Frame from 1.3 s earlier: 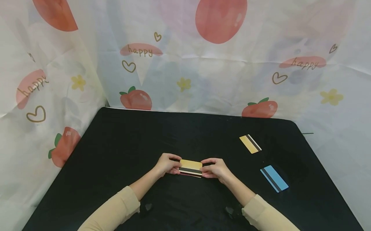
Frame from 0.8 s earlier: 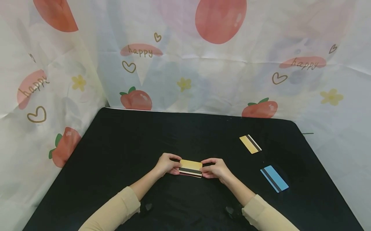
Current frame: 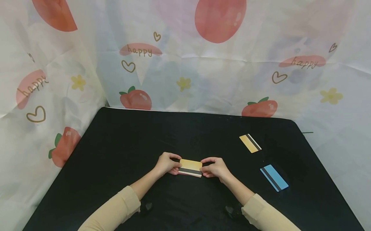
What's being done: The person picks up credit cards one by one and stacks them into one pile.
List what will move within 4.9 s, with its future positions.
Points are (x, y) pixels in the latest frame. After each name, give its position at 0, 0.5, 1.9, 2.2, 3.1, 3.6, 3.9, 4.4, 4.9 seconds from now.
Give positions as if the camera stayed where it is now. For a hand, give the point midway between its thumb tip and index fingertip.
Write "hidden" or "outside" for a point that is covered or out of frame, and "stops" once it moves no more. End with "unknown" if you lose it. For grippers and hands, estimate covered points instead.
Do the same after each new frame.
left hand: (188, 162) (188, 162) (209, 158) (220, 157) (252, 163) (259, 162) (266, 162) (271, 164) (268, 167)
right hand: (207, 166) (207, 166) (245, 159) (260, 160) (295, 172) (301, 178) (302, 180) (303, 184) (298, 184)

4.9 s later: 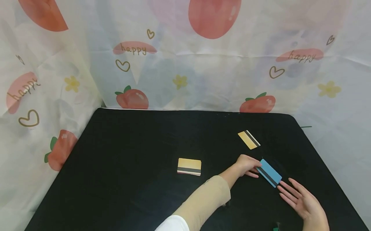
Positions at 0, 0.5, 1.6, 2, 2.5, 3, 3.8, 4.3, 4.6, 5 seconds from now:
blue card with black stripe: (269, 173) (264, 172) (258, 166) (250, 162) (238, 158) (225, 155) (210, 155) (200, 157) (197, 160) (193, 162)
left hand: (267, 164) (261, 164) (254, 159) (246, 156) (234, 152) (222, 150) (206, 151) (197, 154) (193, 156) (189, 157)
right hand: (297, 179) (288, 177) (274, 168) (267, 163) (253, 156) (243, 154) (227, 152) (217, 156) (213, 158) (209, 160)

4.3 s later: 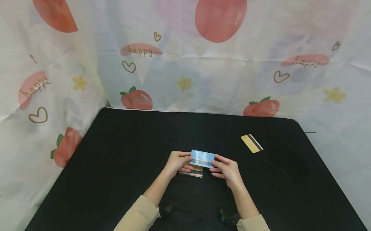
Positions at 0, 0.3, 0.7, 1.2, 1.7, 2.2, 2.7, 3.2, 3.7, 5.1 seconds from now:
blue card with black stripe: (202, 159) (199, 161) (195, 163) (191, 165) stops
left hand: (199, 155) (195, 157) (192, 158) (189, 160) (188, 161) (189, 162) (189, 163) (189, 163) (188, 163) (199, 156)
right hand: (219, 158) (216, 160) (211, 162) (208, 164) (207, 164) (207, 164) (207, 165) (207, 166) (207, 166) (236, 156)

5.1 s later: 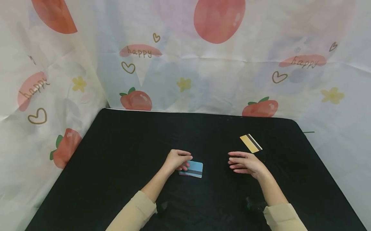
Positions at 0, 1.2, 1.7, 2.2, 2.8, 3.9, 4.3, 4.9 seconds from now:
gold card with black stripe: (251, 144) (251, 144) (251, 144) (251, 144) (248, 143) (249, 145) (246, 143) (241, 139)
left hand: (199, 156) (227, 144) (237, 144) (243, 142) (246, 140) (248, 143) (247, 144) (243, 143)
right hand: (235, 156) (264, 144) (269, 139) (272, 136) (266, 138) (259, 144) (257, 144) (252, 143)

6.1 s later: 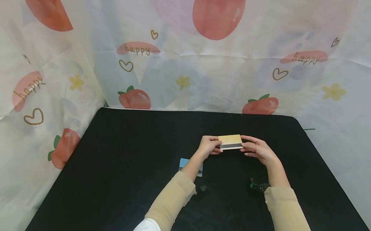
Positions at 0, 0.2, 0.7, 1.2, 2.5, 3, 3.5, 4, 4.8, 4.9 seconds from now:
gold card with black stripe: (231, 142) (228, 143) (220, 143) (213, 145) (198, 153) (193, 160) (191, 164) stops
left hand: (228, 141) (226, 141) (218, 139) (211, 140) (195, 150) (191, 155) (188, 159) (187, 161) stops
right hand: (247, 139) (245, 139) (237, 142) (231, 146) (216, 154) (210, 161) (207, 166) stops

